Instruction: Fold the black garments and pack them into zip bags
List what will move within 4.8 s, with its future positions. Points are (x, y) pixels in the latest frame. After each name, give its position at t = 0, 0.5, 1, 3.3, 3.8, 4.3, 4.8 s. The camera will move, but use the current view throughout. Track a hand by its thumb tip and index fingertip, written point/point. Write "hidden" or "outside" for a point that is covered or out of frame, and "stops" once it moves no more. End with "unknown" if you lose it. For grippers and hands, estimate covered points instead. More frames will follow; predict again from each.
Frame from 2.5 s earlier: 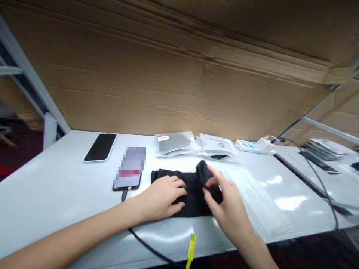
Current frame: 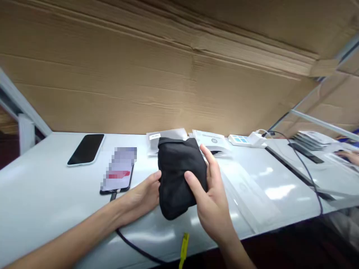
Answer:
black garment: (181, 176) (179, 194) (185, 225) (199, 229) (187, 211) (183, 195) (188, 185)
frosted zip bag with logo: (247, 193) (247, 193) (233, 200) hidden (198, 183) (189, 190) (183, 184)
left hand: (166, 171)/(180, 180) (183, 184)/(186, 180) (202, 205)/(202, 198) (198, 202)/(205, 207) (187, 185)/(195, 193) (191, 179)/(203, 191) (190, 199)/(188, 183)
right hand: (191, 172)/(201, 147) (228, 197)/(231, 183) (218, 197)/(213, 181) unknown

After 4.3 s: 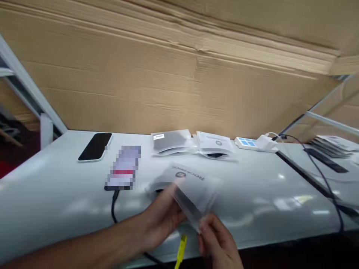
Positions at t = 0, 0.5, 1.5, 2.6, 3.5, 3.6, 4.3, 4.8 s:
black garment: (182, 194) (187, 185) (220, 145) stops
frosted zip bag with logo: (188, 190) (181, 184) (215, 137) stops
black garment: (171, 140) (171, 140) (168, 141) (185, 195) (179, 197) (180, 198) (192, 194) (185, 193)
frosted zip bag with barcode label: (171, 140) (171, 140) (173, 140) (188, 202) (258, 205) stops
left hand: (190, 179)/(201, 192) (186, 198)/(185, 183) (194, 150)/(197, 140) (180, 186)/(174, 194) (177, 187)/(170, 193) (177, 188)/(169, 192) (168, 208)/(174, 205) (157, 205)/(161, 204)
right hand: (203, 219)/(202, 239) (215, 197)/(214, 214) (266, 221)/(255, 222) (205, 192)/(200, 185) (270, 199)/(266, 190) (237, 204)/(235, 193) (215, 202)/(216, 195) (206, 194)/(204, 182)

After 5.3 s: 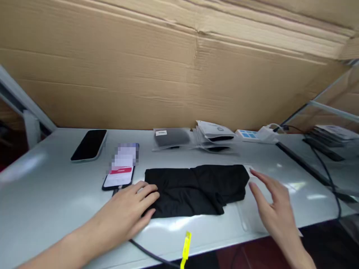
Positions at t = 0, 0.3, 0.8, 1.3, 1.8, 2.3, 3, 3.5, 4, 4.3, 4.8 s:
black garment: (195, 190) (195, 191) (191, 207) (189, 207) (188, 190) (192, 198) (195, 183) (198, 181) (182, 185) (178, 184) (181, 184)
left hand: (150, 205)/(161, 198) (155, 203)/(162, 188) (155, 249)/(152, 252) (158, 172)/(157, 177) (160, 149)/(158, 154) unknown
right hand: (250, 183)/(247, 173) (220, 193)/(215, 181) (234, 220)/(228, 211) (226, 187)/(221, 188) (223, 154)/(220, 157) (222, 241)/(213, 230) (250, 182)/(250, 172) (236, 173)/(244, 157) (207, 185)/(201, 171) (194, 202)/(190, 182) (205, 181)/(206, 165)

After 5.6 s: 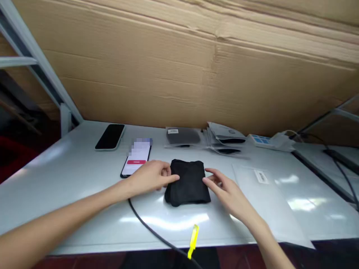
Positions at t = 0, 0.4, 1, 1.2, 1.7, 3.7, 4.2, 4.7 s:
black garment: (188, 182) (197, 178) (197, 186) (199, 189) (203, 201) (198, 194) (199, 180) (200, 183)
frosted zip bag with barcode label: (268, 203) (268, 203) (268, 203) (274, 202) (256, 214) (217, 185) (209, 175) (206, 189)
left hand: (180, 177)/(169, 181) (189, 177)/(180, 176) (202, 182)/(200, 175) (204, 184)/(201, 176) (211, 191)/(209, 189) (209, 183)/(209, 178) (195, 160)/(205, 172) (195, 169)/(200, 187)
right hand: (207, 175)/(205, 170) (200, 175)/(204, 170) (240, 186)/(244, 185) (242, 189)/(247, 188) (228, 191)/(226, 191) (237, 213)/(237, 242) (209, 201)/(205, 221) (201, 207)/(194, 223)

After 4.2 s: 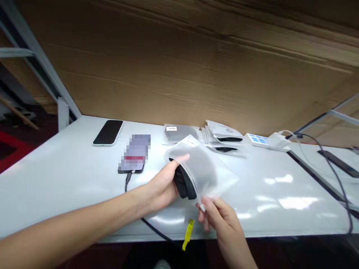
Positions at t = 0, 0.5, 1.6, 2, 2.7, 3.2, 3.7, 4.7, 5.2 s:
black garment: (194, 176) (194, 178) (230, 128) stops
frosted zip bag with barcode label: (203, 170) (198, 184) (230, 128) stops
black garment: (179, 133) (179, 133) (179, 133) (190, 136) (199, 205) (209, 199) (207, 201) (197, 189) (198, 183)
frosted zip bag with barcode label: (181, 133) (181, 133) (181, 133) (189, 135) (193, 209) (200, 203) (221, 196) (266, 188) (266, 188)
left hand: (191, 156)/(200, 169) (191, 165)/(195, 183) (220, 130)/(218, 130) (183, 139)/(184, 143) (184, 180)/(173, 186) (209, 186)/(211, 174) (201, 190)/(208, 185) (173, 167)/(168, 165) (179, 204)/(186, 189)
right hand: (203, 196)/(199, 215) (195, 201)/(188, 217) (256, 170)/(253, 174) (228, 171)/(226, 176) (212, 187)/(206, 186) (222, 190)/(218, 177) (254, 199)/(252, 184) (235, 190)/(239, 188) (222, 192)/(218, 183)

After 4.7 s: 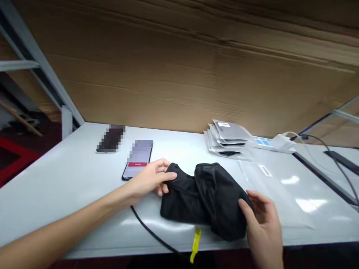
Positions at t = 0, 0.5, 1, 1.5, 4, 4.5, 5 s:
black garment: (206, 200) (202, 191) (210, 192) (204, 194) (208, 196) (203, 194) (204, 181)
left hand: (178, 173)/(173, 172) (185, 212)/(192, 195) (177, 204)/(184, 195) (175, 168)/(176, 171) unknown
right hand: (243, 197)/(246, 194) (229, 199)/(225, 189) (243, 199)/(240, 188) (225, 204)/(222, 185) (279, 236)/(273, 229) (219, 193)/(216, 173) (221, 168)/(217, 163)

